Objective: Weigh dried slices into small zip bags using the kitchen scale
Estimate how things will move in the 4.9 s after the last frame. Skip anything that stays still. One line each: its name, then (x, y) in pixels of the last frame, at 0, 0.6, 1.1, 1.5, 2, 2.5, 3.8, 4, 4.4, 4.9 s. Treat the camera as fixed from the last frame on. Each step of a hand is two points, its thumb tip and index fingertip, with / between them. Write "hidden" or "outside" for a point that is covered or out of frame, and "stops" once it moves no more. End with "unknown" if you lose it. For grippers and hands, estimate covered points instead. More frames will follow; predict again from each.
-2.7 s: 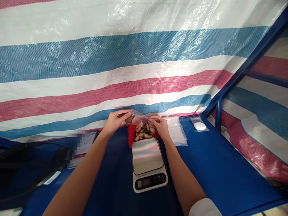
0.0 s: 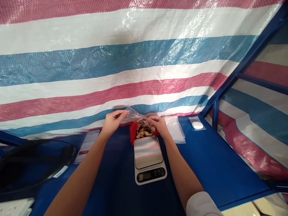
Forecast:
small clear zip bag: (136, 116) (134, 115) (132, 115) (134, 115) (130, 118) (136, 132) (134, 147) (134, 148) (142, 148) (142, 152)
left hand: (129, 112)/(129, 113) (126, 110)/(126, 111) (124, 109)/(125, 111) (127, 110)/(128, 112) (122, 116)/(122, 114) (129, 132)/(131, 132) (137, 137)/(139, 138) (140, 135)/(142, 136) (137, 136)/(138, 136) (137, 138)/(138, 138)
right hand: (147, 119)/(147, 120) (146, 117)/(146, 119) (144, 118)/(143, 118) (146, 116)/(146, 117) (143, 115)/(143, 115) (150, 131)/(150, 127) (148, 138)/(147, 135) (145, 138)/(144, 135) (148, 134)/(148, 130) (147, 137)/(148, 136)

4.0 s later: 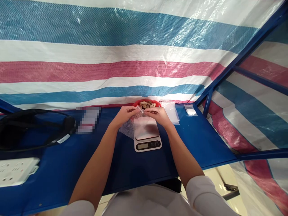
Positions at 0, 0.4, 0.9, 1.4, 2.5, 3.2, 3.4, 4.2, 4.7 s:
small clear zip bag: (134, 122) (141, 123) (141, 127) (143, 128) (170, 110) stops
left hand: (141, 110)/(142, 112) (138, 112)/(138, 113) (137, 114)/(138, 115) (139, 115)/(139, 115) (172, 122)/(173, 120) (172, 124)/(171, 122) (171, 124)/(170, 122) (166, 121)/(166, 118) (136, 121)/(137, 117)
right hand: (145, 114)/(144, 112) (148, 112)/(147, 110) (147, 114)/(147, 115) (146, 115)/(145, 116) (174, 101)/(173, 102) (168, 111)/(164, 108) (167, 111)/(163, 109) (169, 111)/(165, 109) (163, 126)/(161, 121)

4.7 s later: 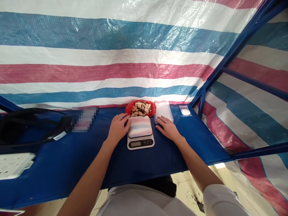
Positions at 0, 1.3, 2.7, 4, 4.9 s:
small clear zip bag: (163, 112) (163, 112) (163, 112) (161, 113) (141, 118)
right hand: (157, 126)/(155, 121) (155, 128)/(153, 120) (159, 113)/(157, 110) (164, 110)/(163, 110) (149, 112)/(146, 113)

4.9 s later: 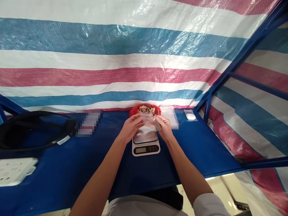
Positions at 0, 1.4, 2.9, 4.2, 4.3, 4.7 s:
small clear zip bag: (148, 122) (130, 124) (135, 121) (131, 115) stops
left hand: (143, 117)/(143, 116) (135, 113)/(135, 118) (142, 122)/(136, 110) (135, 117)/(129, 108) stops
right hand: (156, 117)/(153, 118) (137, 117)/(135, 116) (140, 115)/(139, 113) (144, 108)/(143, 105) (144, 108)/(142, 106) (145, 106)/(144, 105)

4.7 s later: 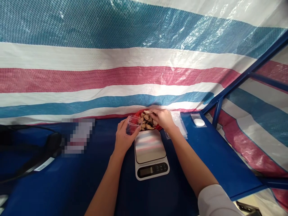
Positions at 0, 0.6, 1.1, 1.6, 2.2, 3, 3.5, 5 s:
small clear zip bag: (134, 125) (136, 127) (139, 131) (138, 131) (134, 126) (135, 126) (137, 126) (141, 131)
pinch of dried slices: (148, 113) (154, 117) (142, 128) (137, 133) (132, 130) (132, 131) (133, 131) (138, 134)
pinch of dried slices: hidden hidden hidden hidden (149, 124) (149, 124) (150, 121) (143, 128)
left hand: (138, 127)/(131, 116) (142, 130)/(137, 118) (146, 134)/(142, 119) (144, 134)/(140, 120) (140, 129)/(135, 118) (140, 130)/(135, 118) (142, 131)/(137, 118) (146, 134)/(141, 118)
right hand: (149, 113)/(147, 112) (151, 117)/(149, 114) (144, 128)/(143, 130) (147, 127)/(142, 126) (149, 126)/(146, 119) (150, 123)/(146, 118) (152, 119)/(150, 115) (144, 127)/(141, 127)

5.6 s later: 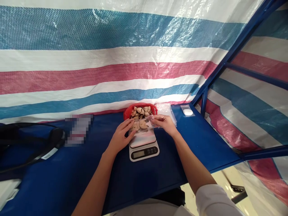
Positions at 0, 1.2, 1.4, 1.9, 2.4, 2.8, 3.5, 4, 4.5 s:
pinch of dried slices: (137, 126) (136, 127) (136, 127) (136, 127) (136, 127) (136, 127) (138, 128) (138, 129) (137, 133)
left hand: (135, 131)/(136, 122) (123, 137)/(122, 128) (124, 137)/(122, 127) unknown
right hand: (152, 121)/(151, 118) (159, 132)/(156, 125) (159, 132)/(156, 124) (159, 132)/(156, 124) (159, 132)/(156, 124) (160, 124)/(157, 118) (153, 125)/(152, 120) (150, 120)/(147, 120) (150, 118)/(146, 116)

